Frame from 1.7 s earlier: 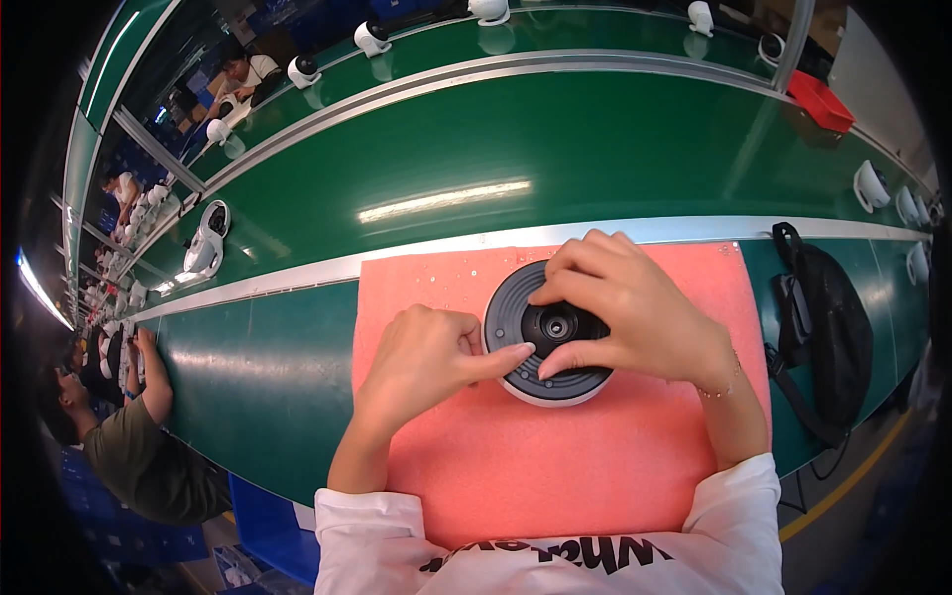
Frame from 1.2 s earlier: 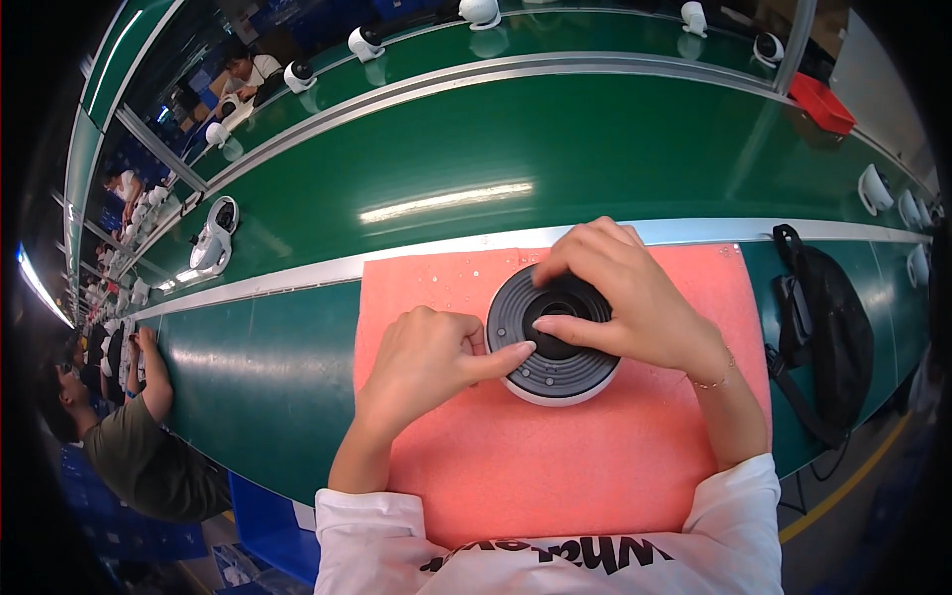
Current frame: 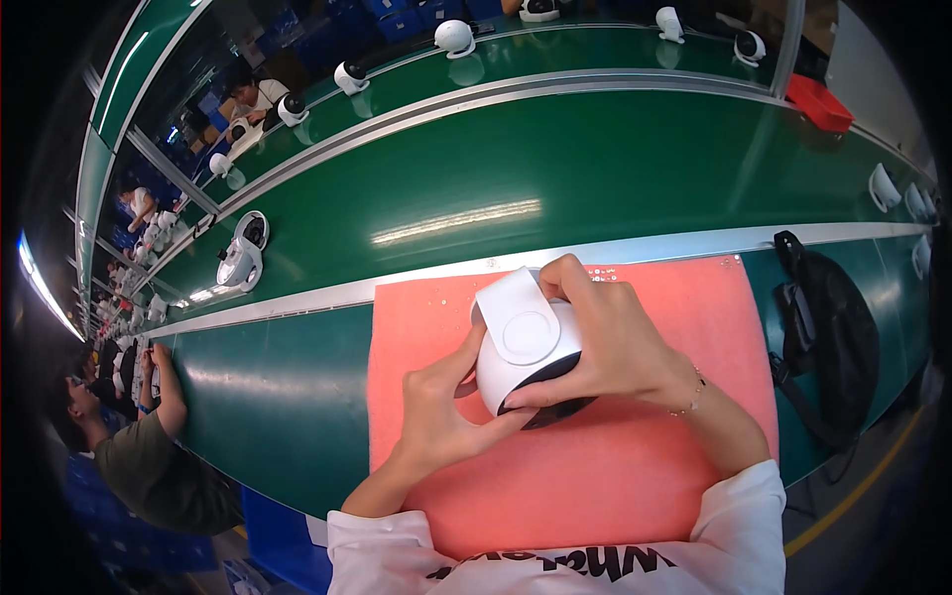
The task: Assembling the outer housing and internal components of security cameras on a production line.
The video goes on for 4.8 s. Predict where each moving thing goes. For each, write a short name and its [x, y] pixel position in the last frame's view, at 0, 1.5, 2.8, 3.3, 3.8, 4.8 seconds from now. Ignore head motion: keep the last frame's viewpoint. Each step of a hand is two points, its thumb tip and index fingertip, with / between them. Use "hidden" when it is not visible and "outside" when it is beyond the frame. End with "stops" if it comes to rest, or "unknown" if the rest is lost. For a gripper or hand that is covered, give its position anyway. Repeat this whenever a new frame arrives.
white security camera with black face: [531, 348] [632, 174] stops
white security camera with black face: [242, 254] [242, 254] [242, 254] [242, 254] [242, 254] [299, 233]
left hand: [530, 408]/[492, 312] [570, 218]/[544, 217] [580, 260]/[587, 261] [580, 261]/[588, 261] [558, 266]/[565, 263] [302, 246]/[298, 251]
right hand: [520, 394]/[544, 292] [575, 287]/[578, 241] [575, 301]/[575, 285] [575, 301]/[575, 286] [535, 322]/[542, 286] [482, 332]/[475, 286]

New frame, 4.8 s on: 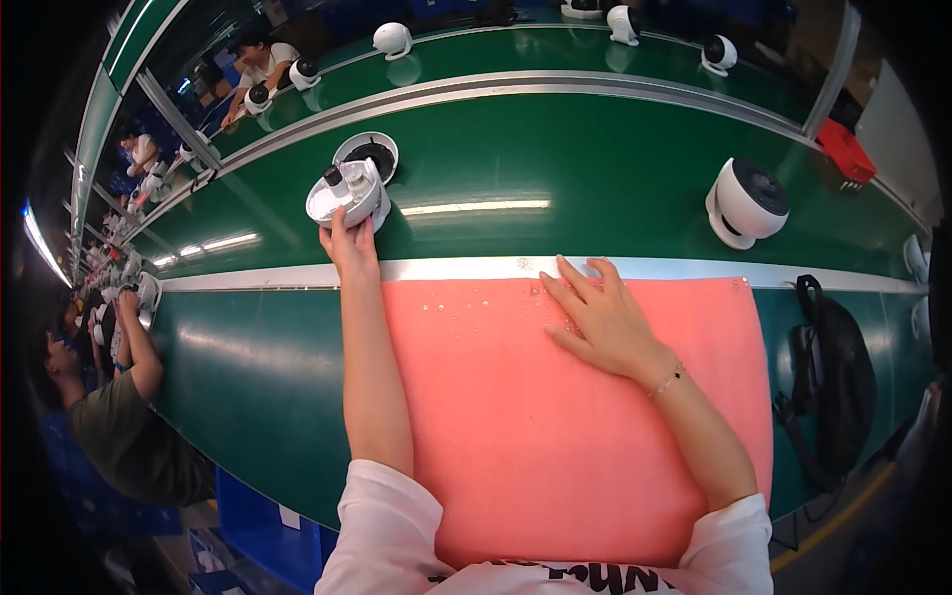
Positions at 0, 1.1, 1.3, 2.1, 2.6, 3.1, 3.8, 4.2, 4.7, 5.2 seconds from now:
white security camera with black face: [353, 187] [476, 283] [521, 409] [574, 447] [578, 442] [522, 478] [516, 453] [512, 436] [510, 423] [506, 422]
left hand: [338, 206]/[326, 212] [419, 197]/[448, 205] [548, 348]/[553, 357] [526, 499]/[528, 436] [526, 476]/[532, 453] [531, 511]/[501, 459] [487, 421]/[469, 440] [494, 395]/[465, 424] [492, 423]/[451, 424] [491, 428]/[447, 443]
right hand: [553, 327]/[550, 278] [662, 325]/[694, 256] [631, 373]/[616, 320] [669, 454]/[619, 399] [597, 331]/[575, 334] [575, 459]/[579, 389] [581, 330]/[569, 357] [573, 326]/[560, 331] [558, 327]/[553, 317] [554, 331]/[558, 332]

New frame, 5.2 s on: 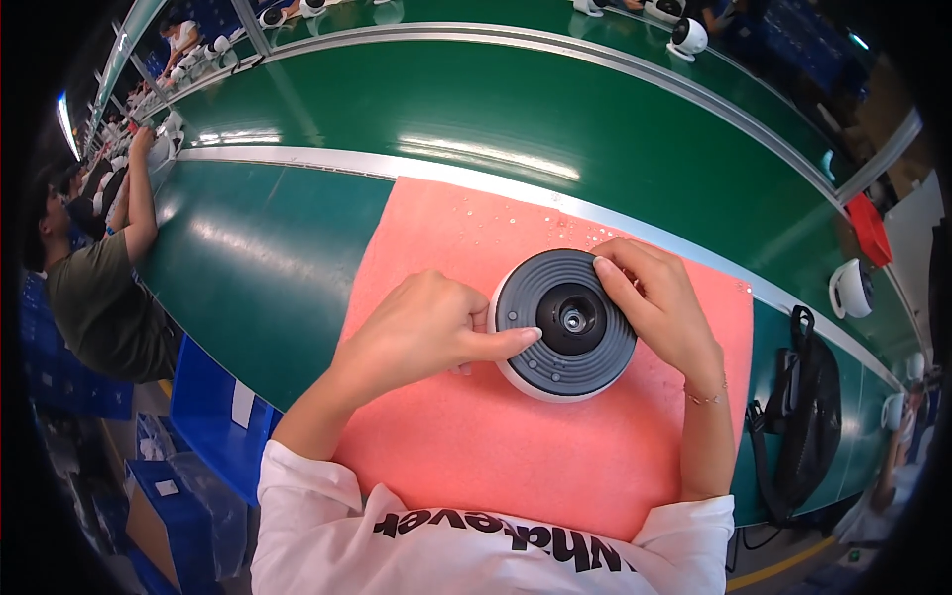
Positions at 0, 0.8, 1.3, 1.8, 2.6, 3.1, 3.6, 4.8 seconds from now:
white security camera with black face: [564, 324] [564, 328] [563, 330] [668, 311] [767, 172] [901, 279] stops
left hand: [518, 343]/[467, 351] [517, 345]/[463, 354] [532, 331]/[533, 330] [580, 358]/[568, 219] [638, 120]/[656, 142] [647, 292]/[654, 284] [640, 299]/[645, 288] [630, 281]/[637, 265]
right hand: [602, 264]/[599, 270] [579, 355]/[563, 325] [576, 280]/[571, 268] [607, 326]/[647, 228] [702, 182]/[712, 161] [706, 195]/[677, 202] [630, 232]/[618, 235] [614, 222]/[603, 220]

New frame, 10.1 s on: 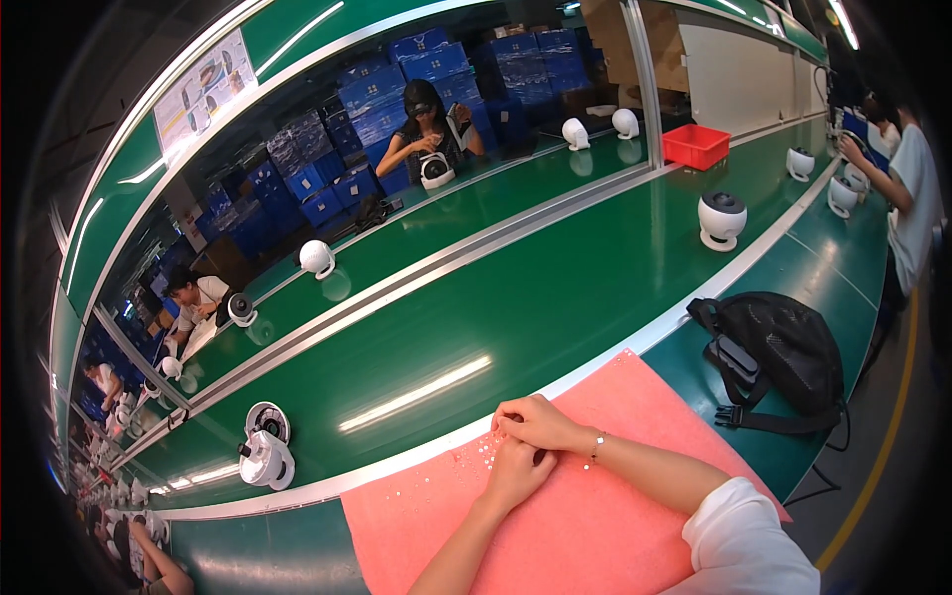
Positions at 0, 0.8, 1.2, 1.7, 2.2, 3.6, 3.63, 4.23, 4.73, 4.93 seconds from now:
white security camera with black face: [266, 448] [266, 448] [266, 448] [266, 448] [266, 448] [353, 396] [356, 396] [415, 396] [412, 498] [435, 503]
left hand: [550, 453]/[547, 445] [550, 451]/[546, 439] [549, 447]/[546, 438] [548, 445]/[544, 436] [548, 442]/[544, 435] [320, 422]/[324, 420] [323, 417]/[326, 415] [353, 393]/[366, 390] [499, 429]/[509, 437] [434, 433]/[446, 440]
right hand: [500, 424]/[497, 428] [501, 421]/[497, 424] [500, 419]/[497, 422] [500, 417]/[496, 421] [501, 414]/[497, 418] [502, 418]/[492, 408] [506, 416]/[492, 402] [517, 408]/[505, 399] [526, 469]/[497, 452] [551, 478]/[524, 455]

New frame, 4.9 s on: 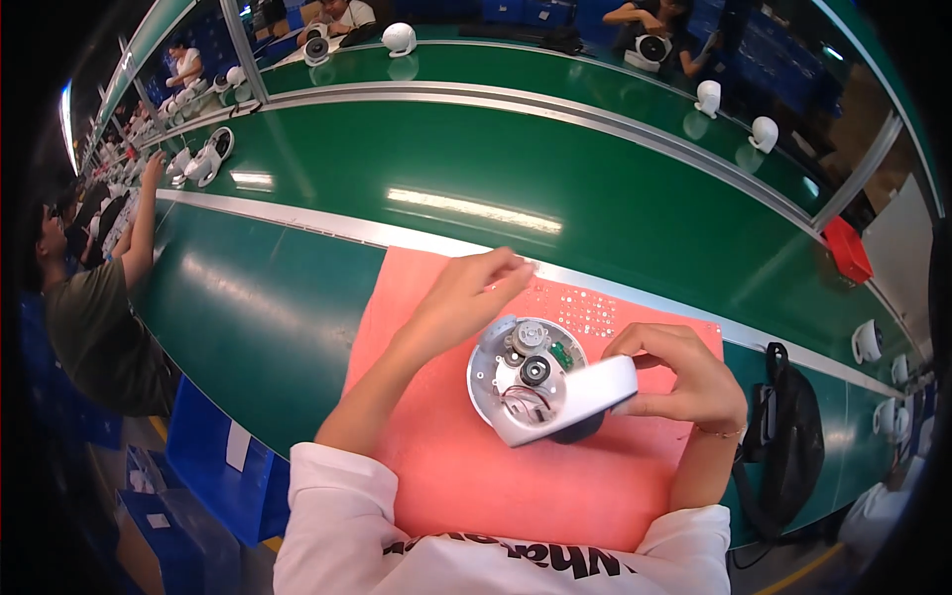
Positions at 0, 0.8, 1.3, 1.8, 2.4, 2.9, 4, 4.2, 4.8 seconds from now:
white security camera with black face: [541, 385] [528, 379] [533, 383] [523, 389] [533, 387] [611, 330] [726, 251] [720, 259] [705, 245]
left hand: [526, 269]/[523, 282] [491, 390]/[447, 402] [498, 385]/[454, 407] [500, 384]/[455, 408] [520, 405]/[491, 327] [528, 355]/[510, 248] [651, 413]/[651, 402] [650, 431]/[651, 421] [642, 450]/[648, 416]
right hand: [617, 417]/[611, 372] [564, 310]/[559, 341] [563, 315]/[580, 333] [548, 390]/[517, 362] [543, 362]/[549, 312] [594, 360]/[612, 242] [743, 268]/[721, 272] [737, 286]/[722, 290] [727, 248]/[712, 260]

